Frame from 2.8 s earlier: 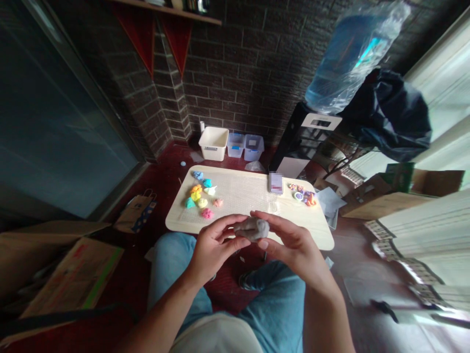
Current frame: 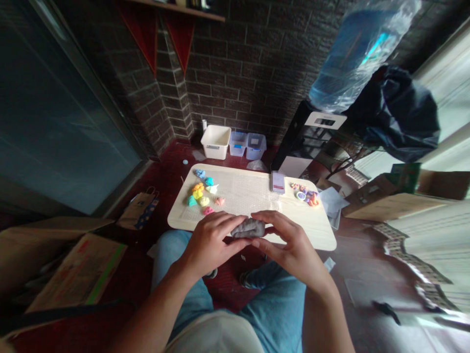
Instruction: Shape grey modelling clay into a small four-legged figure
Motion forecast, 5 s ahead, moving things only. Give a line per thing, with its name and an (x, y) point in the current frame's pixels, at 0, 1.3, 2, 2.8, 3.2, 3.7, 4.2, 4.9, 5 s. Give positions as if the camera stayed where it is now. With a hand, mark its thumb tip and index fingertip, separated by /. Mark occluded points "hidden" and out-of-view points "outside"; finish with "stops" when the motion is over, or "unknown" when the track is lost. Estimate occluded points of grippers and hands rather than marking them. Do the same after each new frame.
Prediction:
large piece of grey clay: (249, 228) (255, 230) (257, 231) (263, 229) (288, 197) (278, 193) (255, 202) (262, 213) (252, 217)
medium piece of grey clay: hidden hidden hidden hidden (243, 207) (237, 206) (236, 207) (233, 210) (233, 210)
left hand: (247, 236)/(248, 220) (247, 233)/(248, 229) (247, 233)/(247, 232) (252, 231)/(249, 234) (247, 212)/(244, 208) (244, 208)/(241, 202) (258, 182)/(264, 201) (253, 192)/(268, 186) (240, 186)/(257, 175)
right hand: (255, 240)/(251, 218) (254, 237)/(247, 229) (255, 235)/(248, 232) (261, 235)/(256, 234) (294, 195)/(289, 198) (284, 196)/(283, 193) (256, 208)/(256, 195) (277, 180)/(265, 163) (268, 185)/(262, 163)

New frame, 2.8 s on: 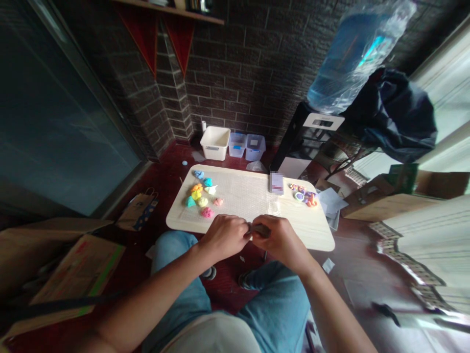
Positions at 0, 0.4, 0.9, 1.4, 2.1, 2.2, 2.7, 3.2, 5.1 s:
large piece of grey clay: (259, 229) (284, 198) (275, 193) (252, 203) (259, 214) (248, 218) (257, 214) (250, 217) (246, 230)
medium piece of grey clay: hidden (241, 207) (235, 206) (234, 207) (229, 210) stops
left hand: (249, 232)/(246, 235) (245, 213)/(242, 209) (242, 209)/(239, 203) (255, 183)/(261, 201) (249, 193)/(264, 187) (236, 187)/(254, 176) (249, 187)/(260, 173) (254, 196)/(261, 179) (249, 190)/(275, 190)
right hand: (258, 235)/(252, 234) (290, 196)/(285, 198) (280, 196)/(279, 194) (253, 209)/(253, 196) (273, 181)/(262, 164) (263, 186)/(258, 164) (278, 186)/(285, 163) (288, 190)/(282, 171) (256, 198)/(244, 169)

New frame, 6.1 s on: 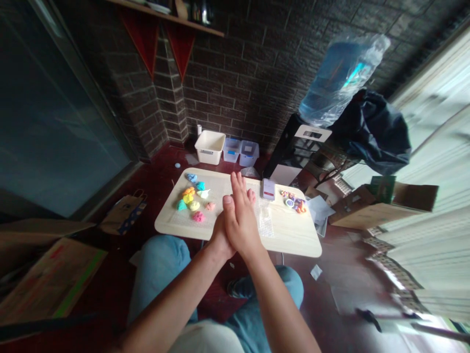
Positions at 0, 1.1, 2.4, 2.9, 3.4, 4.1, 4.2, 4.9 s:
left hand: (228, 197)/(241, 184) (233, 196)/(244, 185) (217, 191)/(239, 179) (214, 194)/(229, 177) (230, 194)/(254, 192) (237, 201)/(253, 193) (239, 202)/(257, 197) (233, 204)/(258, 205)
right hand: (226, 197)/(233, 175) (235, 201)/(250, 170) (232, 207)/(237, 177) (215, 211)/(227, 176) (269, 197)/(255, 174) (234, 204)/(226, 181) (236, 205)/(227, 183) (231, 203)/(225, 192)

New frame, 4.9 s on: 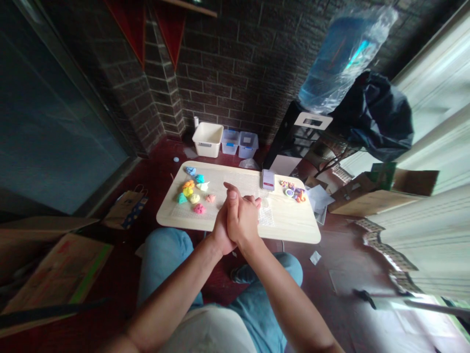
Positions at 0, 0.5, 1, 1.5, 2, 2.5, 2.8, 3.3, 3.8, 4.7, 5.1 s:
large piece of grey clay: hidden (221, 219) (236, 214) (242, 210) (243, 207) (247, 205) (243, 198) (246, 203) stops
left hand: (231, 195)/(256, 195) (205, 185)/(233, 174) (220, 187)/(232, 191) (242, 205)/(240, 207) (241, 202)/(239, 205) (248, 208)/(250, 198) (243, 201)/(243, 197) (244, 199)/(245, 201) (243, 199)/(246, 198) (242, 200)/(244, 193) (244, 201)/(241, 205)
right hand: (229, 193)/(223, 183) (239, 215)/(236, 200) (239, 212)/(241, 214) (248, 207)/(243, 215) (249, 205)/(246, 214) (252, 203)/(247, 216) (250, 203)/(248, 202) (249, 205)/(249, 210) (248, 208)/(248, 209) (253, 210)/(253, 206) (261, 208)/(258, 195)

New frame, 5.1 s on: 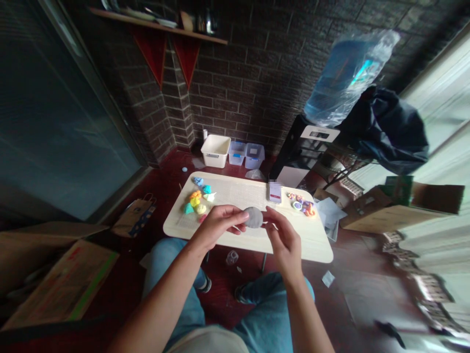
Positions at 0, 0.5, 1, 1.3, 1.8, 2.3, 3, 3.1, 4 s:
large piece of grey clay: (253, 218) (250, 223) (249, 220) (251, 218) (254, 211) (259, 210) (251, 222) stops
medium piece of grey clay: hidden hidden hidden hidden (227, 219) (233, 217) (235, 216) (236, 217) (241, 240)
left hand: (251, 214)/(248, 218) (252, 213)/(250, 219) (254, 208)/(251, 215) (255, 205)/(253, 213) (243, 196)/(242, 203) (238, 217)/(236, 212) (240, 219)/(239, 218) (241, 221)/(240, 219) (236, 243)/(244, 239)
right hand: (268, 222)/(265, 208) (255, 218)/(253, 224) (254, 219)/(252, 227) (256, 217)/(254, 226) (259, 211)/(260, 219) (262, 211)/(261, 218) (254, 220)/(256, 220) (255, 219)/(257, 218) (240, 242)/(240, 235)

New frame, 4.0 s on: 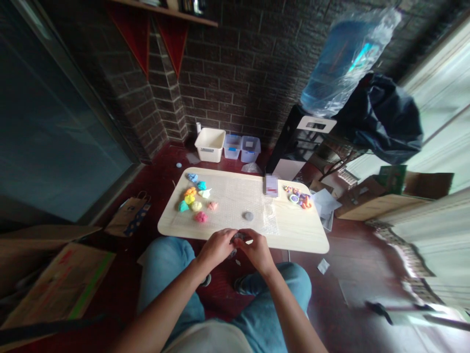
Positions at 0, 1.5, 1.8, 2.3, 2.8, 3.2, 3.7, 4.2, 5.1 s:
medium piece of grey clay: (238, 237) (240, 246) (237, 240) (240, 242) (240, 250) (243, 249) (233, 239) (227, 232) (229, 233)
small bit of grey clay: hidden hidden hidden hidden hidden hidden (263, 230) (257, 222) (259, 222)
left hand: (233, 240)/(241, 236) (236, 248)/(236, 248) (234, 243)/(238, 240) (239, 245)/(240, 243) (239, 252)/(235, 254) (239, 251)/(238, 255) (240, 241)/(236, 247) (224, 227)/(234, 229) (228, 228)/(233, 226)
right hand: (237, 240)/(236, 233) (238, 249)/(240, 255) (240, 244)/(240, 242) (246, 245)/(241, 247) (249, 252)/(247, 259) (249, 254)/(250, 258) (268, 228)/(263, 223) (257, 226)/(255, 219) (258, 216)/(259, 213)

